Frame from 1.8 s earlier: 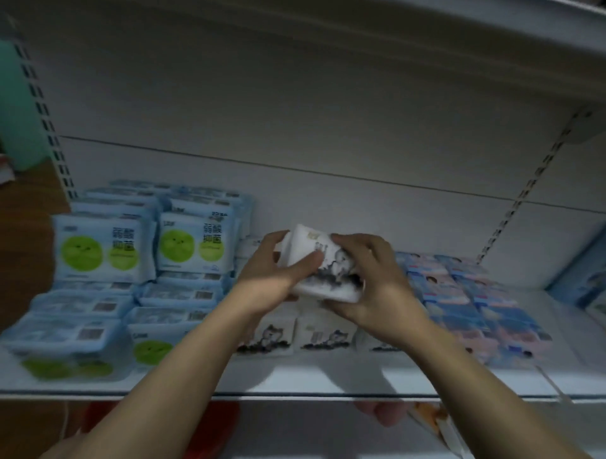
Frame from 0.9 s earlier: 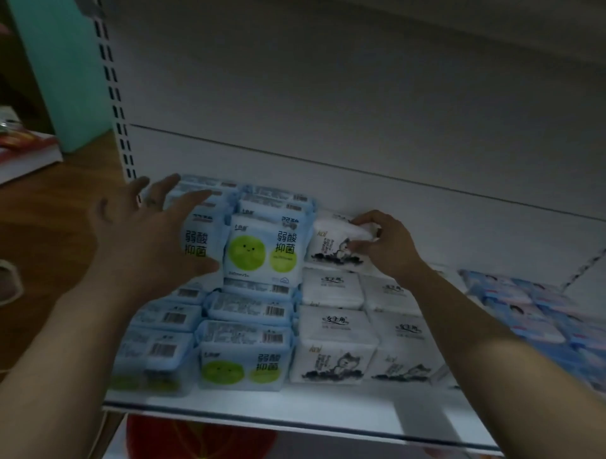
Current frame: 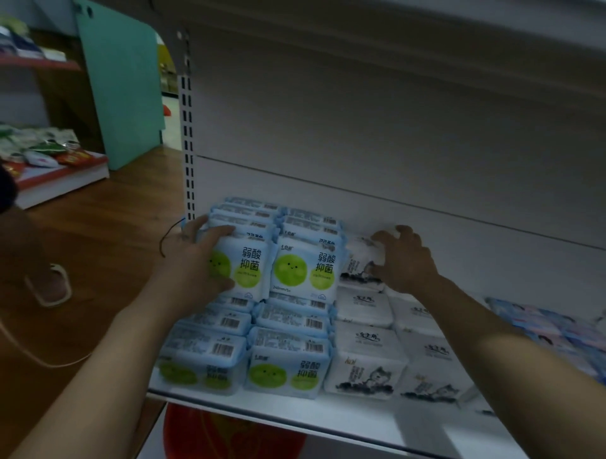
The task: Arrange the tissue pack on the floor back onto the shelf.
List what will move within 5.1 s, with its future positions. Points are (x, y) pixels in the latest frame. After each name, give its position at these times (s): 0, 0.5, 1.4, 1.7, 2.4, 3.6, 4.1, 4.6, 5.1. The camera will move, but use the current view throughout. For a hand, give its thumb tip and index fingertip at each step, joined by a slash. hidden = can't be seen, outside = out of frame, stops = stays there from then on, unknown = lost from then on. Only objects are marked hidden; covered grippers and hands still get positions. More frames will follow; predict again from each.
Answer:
left hand: (229, 281)/(231, 227) (246, 282)/(244, 226) (555, 454)/(541, 386) (580, 442)/(571, 387) (569, 455)/(575, 396) outside (594, 434)/(584, 381) outside outside
right hand: (367, 269)/(374, 235) (296, 280)/(303, 233) outside outside outside outside outside outside outside

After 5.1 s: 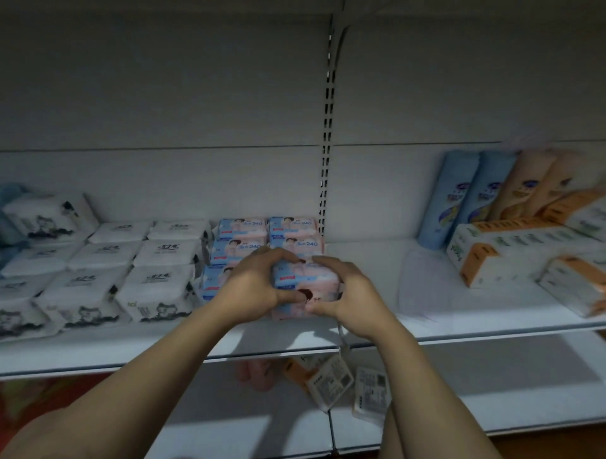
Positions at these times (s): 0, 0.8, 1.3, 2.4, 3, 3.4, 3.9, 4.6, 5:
pink and blue tissue pack: (218, 283) (245, 292) (235, 296) (257, 293) stops
left hand: (305, 296)/(298, 259) (223, 321)/(237, 277) (207, 319)/(207, 265) (276, 245)/(267, 223) (273, 313)/(266, 242) (265, 305)/(264, 249) (103, 351)/(90, 277) (70, 261)/(54, 248) (70, 263)/(67, 246)
right hand: (306, 309)/(313, 260) (301, 301)/(311, 273) (288, 310)/(300, 263) (285, 243)/(294, 222) (294, 318)/(297, 245) (302, 300)/(302, 249) (157, 322)/(164, 255) (134, 251)/(156, 228) (146, 253)/(165, 232)

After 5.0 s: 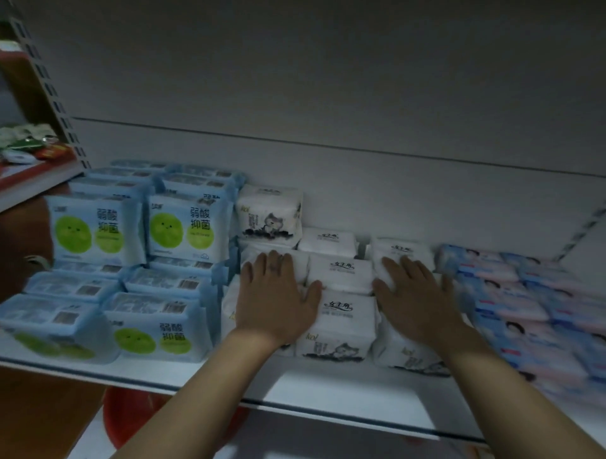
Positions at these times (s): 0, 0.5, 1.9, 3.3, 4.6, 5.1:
white tissue pack with cat drawing: (270, 216) (270, 216) (343, 208) (308, 218) (296, 219) (296, 219)
left hand: (317, 280)/(287, 251) (349, 300)/(334, 253) (300, 267)/(283, 244) (299, 274)/(280, 259) (358, 312)/(331, 266) (433, 309)/(406, 254)
right hand: (378, 278)/(385, 252) (382, 257)/(375, 234) (359, 211)/(356, 182) (321, 222)/(321, 202) (394, 316)/(402, 277) (476, 272)/(479, 246)

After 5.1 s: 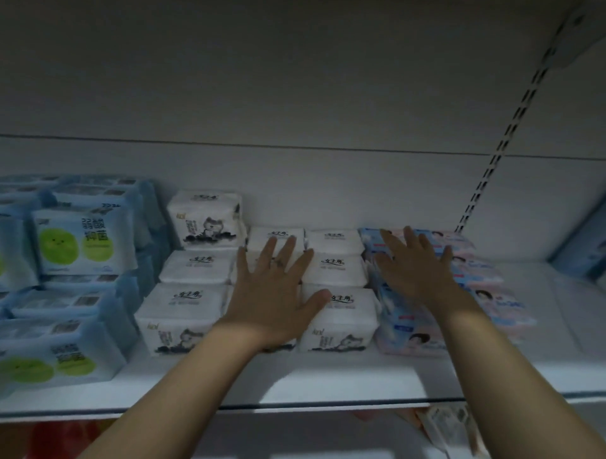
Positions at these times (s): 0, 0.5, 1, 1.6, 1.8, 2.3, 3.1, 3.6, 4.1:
left hand: (330, 289)/(312, 242) (374, 267)/(356, 240) (371, 254)/(354, 228) (287, 353)/(287, 268) (293, 334)/(286, 263) (293, 337)/(289, 268) (254, 338)/(253, 275) (85, 396)/(63, 312) outside
right hand: (378, 251)/(383, 227) (381, 255)/(380, 236) (384, 255)/(389, 235) (325, 255)/(334, 231) (318, 254)/(327, 233) (318, 256)/(322, 235) (303, 338)/(313, 272) (156, 388)/(170, 270) outside/(15, 301)

